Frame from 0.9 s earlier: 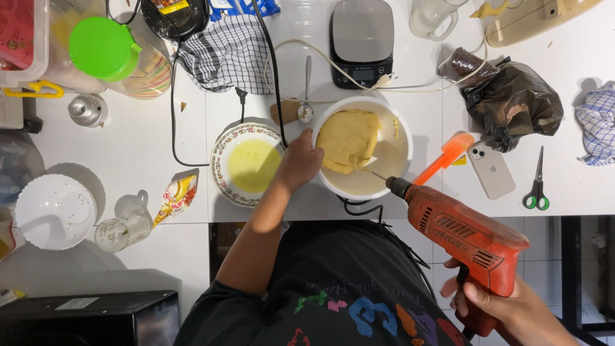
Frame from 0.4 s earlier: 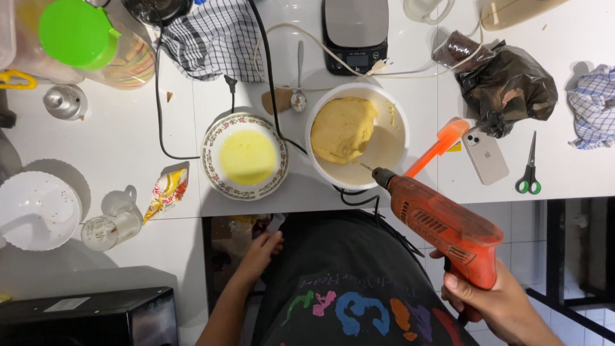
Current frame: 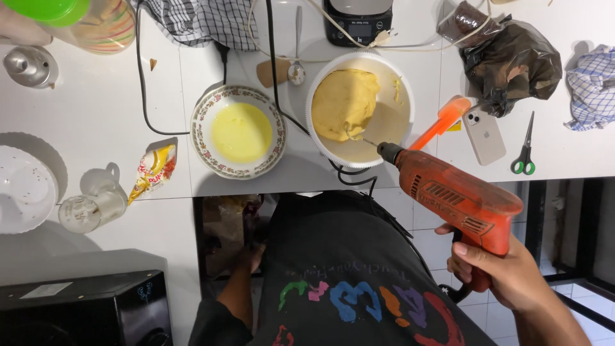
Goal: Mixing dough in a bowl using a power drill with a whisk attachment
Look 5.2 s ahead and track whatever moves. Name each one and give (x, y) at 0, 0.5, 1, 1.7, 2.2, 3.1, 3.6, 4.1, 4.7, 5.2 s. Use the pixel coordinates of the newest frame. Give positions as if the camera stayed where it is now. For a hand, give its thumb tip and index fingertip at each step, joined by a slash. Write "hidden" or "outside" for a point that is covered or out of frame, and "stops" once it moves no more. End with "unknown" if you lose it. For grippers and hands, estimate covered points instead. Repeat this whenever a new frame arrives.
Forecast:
orange power drill with whisk attachment: (456, 199) (481, 209) (495, 217) (415, 192) (448, 184) (461, 185) (429, 191) (435, 196) (429, 179) (417, 203)
white mixing bowl: (359, 110) (359, 110) (387, 121) (375, 113) (372, 109) (378, 108) (379, 108) (383, 110) (379, 112) (386, 108)
lump of yellow dough: (344, 104) (344, 104) (363, 113) (360, 105) (357, 104) (359, 98) (357, 96) (365, 96) stops
left hand: (263, 242)/(259, 248) (292, 203)/(275, 221) (327, 116)/(320, 103) (320, 90)/(317, 82) (321, 85)/(319, 77) (321, 82)/(326, 81) (323, 78)/(327, 81) (328, 77)/(331, 80) (328, 77)/(328, 72) (328, 74)/(331, 81)
right hand: (455, 244)/(441, 227) (495, 280)/(505, 279) (525, 245)/(494, 257) (439, 246)/(426, 220) (437, 237)/(439, 223) (457, 243)/(452, 238) (438, 250)/(442, 248) (442, 258)/(432, 248) (440, 242)/(435, 237) (440, 266)/(444, 262)

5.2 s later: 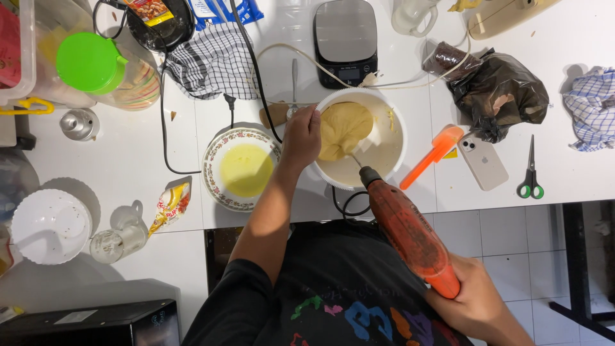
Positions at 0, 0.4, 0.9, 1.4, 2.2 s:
orange power drill with whisk attachment: (406, 227) (420, 190) (429, 196) (393, 208) (396, 224)
right hand: (432, 290)/(435, 286) (434, 255)/(433, 265) (441, 265)/(435, 270) (422, 275)/(434, 270) (429, 281)/(433, 282)

